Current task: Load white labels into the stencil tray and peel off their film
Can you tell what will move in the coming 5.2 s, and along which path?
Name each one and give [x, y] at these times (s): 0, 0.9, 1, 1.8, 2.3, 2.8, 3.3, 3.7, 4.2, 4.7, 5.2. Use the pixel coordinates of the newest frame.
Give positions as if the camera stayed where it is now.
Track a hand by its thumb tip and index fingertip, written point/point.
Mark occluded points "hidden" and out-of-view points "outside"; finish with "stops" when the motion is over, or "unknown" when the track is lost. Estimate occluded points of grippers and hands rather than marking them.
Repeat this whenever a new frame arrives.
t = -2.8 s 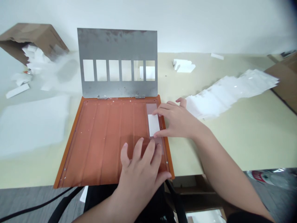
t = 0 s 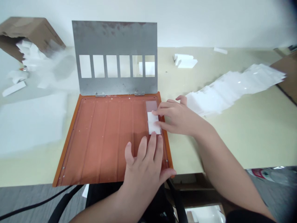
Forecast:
left hand: [177, 166]/[160, 138] [179, 161]/[159, 134] [178, 161]/[159, 134] [178, 160]/[159, 133] [179, 161]/[159, 133] [178, 160]/[159, 133] [176, 160]/[160, 134] [177, 160]/[159, 133] [177, 159]/[160, 132] [179, 162]/[159, 131] [181, 163]/[159, 131]
right hand: [156, 121]/[154, 118] [155, 118]/[154, 119] [156, 118]/[155, 119] [155, 113]/[157, 119] [156, 108]/[152, 108] [153, 110]/[152, 112] [157, 114]/[156, 115] [156, 119]/[158, 126] stops

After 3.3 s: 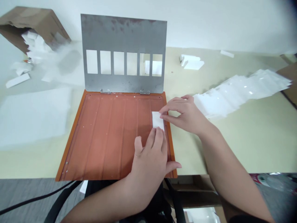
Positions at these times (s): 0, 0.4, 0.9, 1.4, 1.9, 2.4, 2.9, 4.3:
white label with film wrap: [158, 121] [158, 121] [158, 121] [157, 121] [158, 121] [157, 121] [158, 121] [185, 104]
left hand: [179, 161]/[164, 133] [180, 160]/[163, 133] [180, 159]/[164, 132] [182, 162]/[163, 131] [184, 164]/[163, 131] [185, 163]/[163, 132] [184, 166]/[164, 133] [139, 152]/[135, 127]
right hand: [163, 114]/[161, 115] [160, 119]/[162, 126] [160, 118]/[162, 125] [161, 117]/[160, 123] [160, 117]/[161, 125] [164, 118]/[164, 128] [168, 121]/[155, 130] [187, 92]/[182, 96]

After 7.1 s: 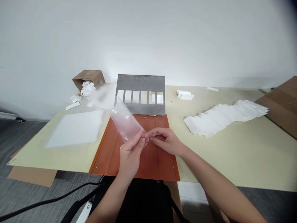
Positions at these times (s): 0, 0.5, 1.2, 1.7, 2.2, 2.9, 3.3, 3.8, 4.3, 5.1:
clear plastic backing sheet: [126, 121] [125, 124] [127, 122] [129, 121] [132, 120] [138, 124] [139, 127] [136, 128] [142, 133] [141, 135]
translucent film strip: hidden hidden hidden hidden hidden [144, 126] [148, 132] [151, 131] [162, 141] [163, 143]
left hand: [144, 139]/[143, 131] [144, 141]/[144, 132] [148, 143]/[149, 134] [146, 142]/[148, 133] [147, 142]/[148, 135] [144, 139]/[144, 131] [134, 133]/[136, 124] [150, 145]/[137, 122] [155, 151]/[141, 128] [153, 148]/[135, 129]
right hand: [151, 139]/[145, 136] [152, 143]/[147, 133] [154, 143]/[148, 134] [154, 144]/[147, 134] [152, 144]/[148, 133] [155, 139]/[155, 142] [157, 140]/[158, 142] [163, 142]/[164, 146] [172, 158]/[173, 164] [174, 163]/[172, 169]

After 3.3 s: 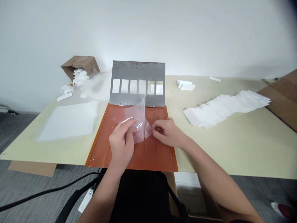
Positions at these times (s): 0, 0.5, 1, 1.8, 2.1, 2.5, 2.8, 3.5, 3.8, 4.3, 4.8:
clear plastic backing sheet: [136, 119] [133, 120] [140, 125] [138, 127] [138, 123] [129, 115] [128, 115] [133, 121] [131, 119] [134, 119] [133, 115]
translucent film strip: [146, 124] [150, 123] [161, 133] [162, 135] [162, 136] [162, 136] [161, 133] [160, 129] stops
left hand: [131, 126]/[133, 116] [148, 137]/[134, 114] [153, 144]/[139, 120] [152, 140]/[132, 121] [149, 138]/[128, 119] [143, 136]/[126, 118] [139, 136]/[123, 118] [138, 135]/[135, 126] [138, 135]/[132, 125] [139, 138]/[132, 125] [140, 140]/[136, 129]
right hand: [156, 132]/[156, 134] [161, 134]/[163, 138] [171, 150]/[171, 156] [173, 154]/[170, 160] [172, 155]/[171, 161] [171, 153]/[167, 147] [168, 149]/[164, 144] [164, 144]/[163, 139] [164, 143]/[162, 138] [142, 142]/[142, 143] [147, 144]/[142, 146]

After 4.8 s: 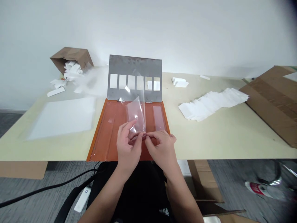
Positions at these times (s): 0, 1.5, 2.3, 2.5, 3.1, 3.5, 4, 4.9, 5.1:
clear plastic backing sheet: [135, 110] [135, 114] [130, 113] [129, 113] [130, 117] [128, 117] [126, 115] [118, 114] [116, 114]
translucent film strip: [143, 111] [143, 116] [143, 126] [144, 126] [148, 125] [151, 124] [150, 125] stops
left hand: [143, 132]/[138, 122] [142, 134]/[137, 123] [139, 140]/[134, 118] [139, 141]/[131, 116] [142, 138]/[125, 116] [141, 136]/[122, 117] [138, 133]/[118, 115] unknown
right hand: [148, 137]/[143, 138] [149, 138]/[146, 141] [153, 138]/[151, 140] [155, 139]/[152, 141] [158, 141]/[156, 145] [159, 143]/[159, 148] [159, 145]/[158, 149] [156, 140]/[153, 134] [156, 139]/[153, 134]

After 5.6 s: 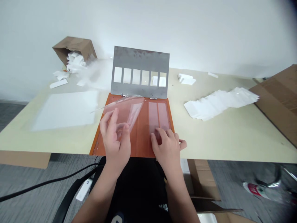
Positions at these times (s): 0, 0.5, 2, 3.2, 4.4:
clear plastic backing sheet: [123, 111] [128, 114] [132, 104] [135, 106] [133, 109]
left hand: [127, 125]/[118, 108] [134, 126]/[122, 111] [139, 135]/[132, 121] [136, 133]/[122, 117] [133, 133]/[120, 118]
right hand: [154, 134]/[156, 131] [137, 136]/[139, 138] [146, 139]/[142, 142] [144, 142]/[141, 142] [144, 142]/[141, 142]

